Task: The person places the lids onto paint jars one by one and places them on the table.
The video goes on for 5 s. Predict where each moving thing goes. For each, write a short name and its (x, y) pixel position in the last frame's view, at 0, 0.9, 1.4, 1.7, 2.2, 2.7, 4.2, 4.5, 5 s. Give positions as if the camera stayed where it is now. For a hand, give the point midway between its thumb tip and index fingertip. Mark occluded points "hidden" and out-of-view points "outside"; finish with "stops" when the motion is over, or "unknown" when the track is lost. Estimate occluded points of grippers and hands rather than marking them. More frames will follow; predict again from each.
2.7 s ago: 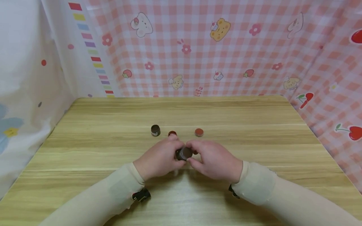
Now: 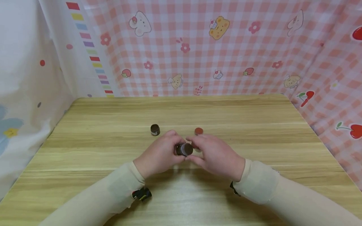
right hand: (184, 149) (184, 152) (185, 153) (184, 152) (184, 152) (184, 152) (186, 156) stops

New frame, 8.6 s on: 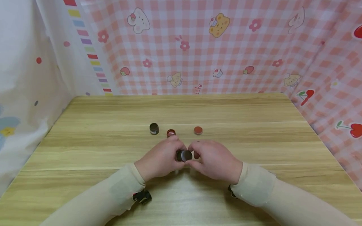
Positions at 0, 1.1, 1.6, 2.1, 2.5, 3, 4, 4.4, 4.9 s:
dark paint jar: (180, 156) (180, 155) (180, 154) (180, 154) (180, 155) (173, 151) (150, 133) (146, 133) (146, 140)
dark round jar lid: (187, 156) (187, 155) (187, 154) (187, 154) (187, 155) (179, 150) (151, 131) (146, 131) (146, 138)
left hand: (185, 158) (185, 158) (185, 157) (185, 157) (184, 157) (179, 152) (156, 134) (151, 133) (151, 141)
right hand: (186, 158) (186, 157) (187, 156) (187, 157) (187, 157) (188, 150) (210, 135) (215, 131) (215, 132)

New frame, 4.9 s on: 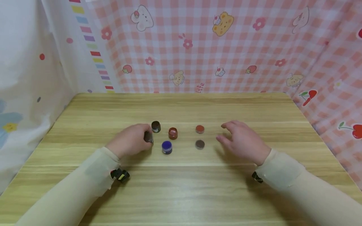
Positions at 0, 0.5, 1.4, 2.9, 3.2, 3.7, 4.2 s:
dark paint jar: (148, 138) (149, 140) (149, 145) stops
dark round jar lid: (148, 136) (149, 137) (149, 142) stops
left hand: (152, 139) (153, 142) (153, 146) (158, 128) (157, 128) (159, 126) (165, 125)
right hand: (217, 131) (217, 132) (214, 135) (216, 133) (215, 134) (210, 136) (198, 145)

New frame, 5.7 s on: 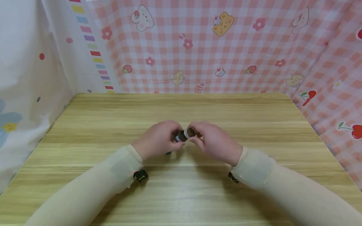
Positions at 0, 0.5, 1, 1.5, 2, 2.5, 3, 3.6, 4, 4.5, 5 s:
dark brown paint jar: (180, 136) (181, 139) (181, 140) (181, 141) stops
dark brown round jar lid: (189, 133) (189, 135) (188, 137) (187, 139) (187, 140) stops
right hand: (187, 136) (186, 138) (186, 139) (185, 141) stops

